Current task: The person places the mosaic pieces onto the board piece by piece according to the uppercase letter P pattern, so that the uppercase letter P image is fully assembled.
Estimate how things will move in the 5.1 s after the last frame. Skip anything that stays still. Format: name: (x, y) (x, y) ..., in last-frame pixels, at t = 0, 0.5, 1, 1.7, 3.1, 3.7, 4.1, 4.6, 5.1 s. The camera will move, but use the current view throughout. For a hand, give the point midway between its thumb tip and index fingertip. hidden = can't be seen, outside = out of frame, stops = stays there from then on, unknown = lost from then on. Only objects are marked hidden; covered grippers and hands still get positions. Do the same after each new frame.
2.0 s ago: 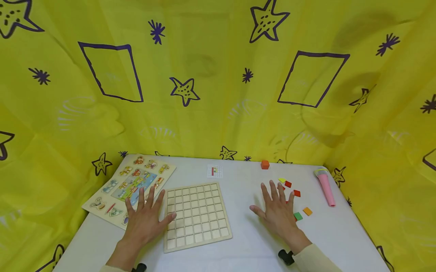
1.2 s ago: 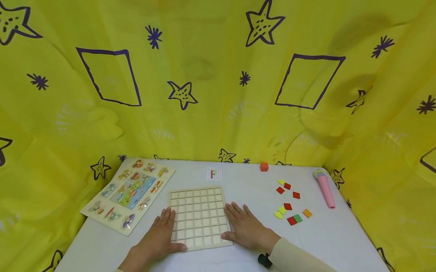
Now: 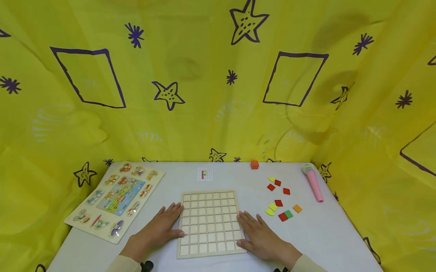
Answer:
yellow mosaic tile: (270, 212) (270, 212) (270, 212) (261, 210) (259, 208) (258, 204) (244, 196) (224, 195) (218, 199)
right hand: (240, 231) (245, 222) (272, 216) (263, 211) (262, 210) (262, 205) (247, 198) (227, 197) (221, 201)

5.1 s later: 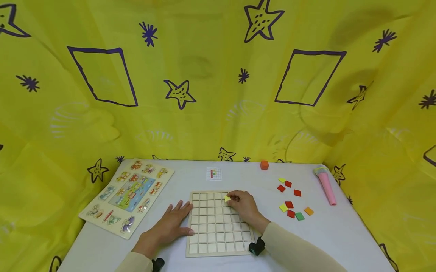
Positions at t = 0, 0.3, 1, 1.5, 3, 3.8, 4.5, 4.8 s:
right hand: (230, 201) (228, 203) (229, 204) (232, 198) (301, 199) (313, 210) stops

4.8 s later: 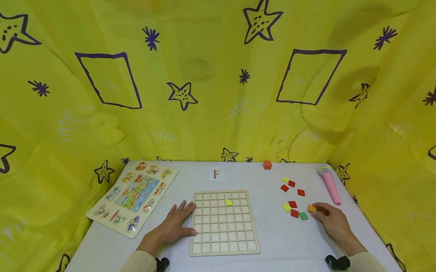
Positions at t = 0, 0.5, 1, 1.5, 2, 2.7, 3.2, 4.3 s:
orange mosaic tile: (311, 208) (304, 201) (278, 194) (250, 191) (230, 194) (222, 200) stops
right hand: (318, 209) (311, 203) (284, 194) (256, 192) (234, 195) (227, 202) stops

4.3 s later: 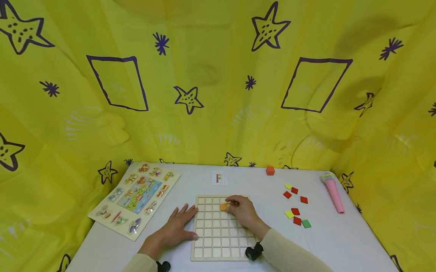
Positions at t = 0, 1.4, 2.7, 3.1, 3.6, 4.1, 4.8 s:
red mosaic tile: (297, 221) (297, 221) (297, 221) (297, 220) (297, 219) (297, 215) (278, 200)
right hand: (228, 206) (275, 198) (305, 220) (303, 222) (302, 221) (302, 216) (283, 201)

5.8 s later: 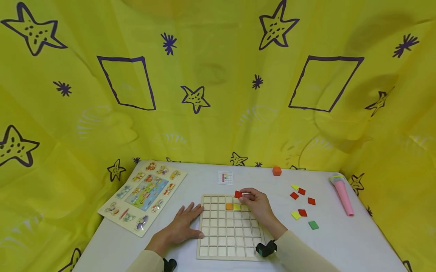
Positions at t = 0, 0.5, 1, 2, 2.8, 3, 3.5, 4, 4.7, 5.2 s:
red mosaic tile: (238, 194) (226, 199) (224, 204) stops
right hand: (243, 196) (231, 201) (227, 205) (226, 207) (239, 198) (253, 196) (290, 197) (311, 205) (307, 212) (309, 209)

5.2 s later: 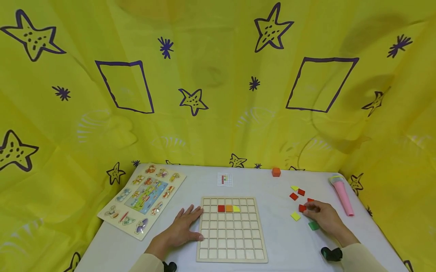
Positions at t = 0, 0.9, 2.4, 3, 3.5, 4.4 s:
red mosaic tile: (302, 208) (296, 200) (244, 197) (228, 207) (223, 213) (221, 216)
right hand: (308, 210) (303, 201) (249, 198) (232, 208) (228, 213) (226, 218)

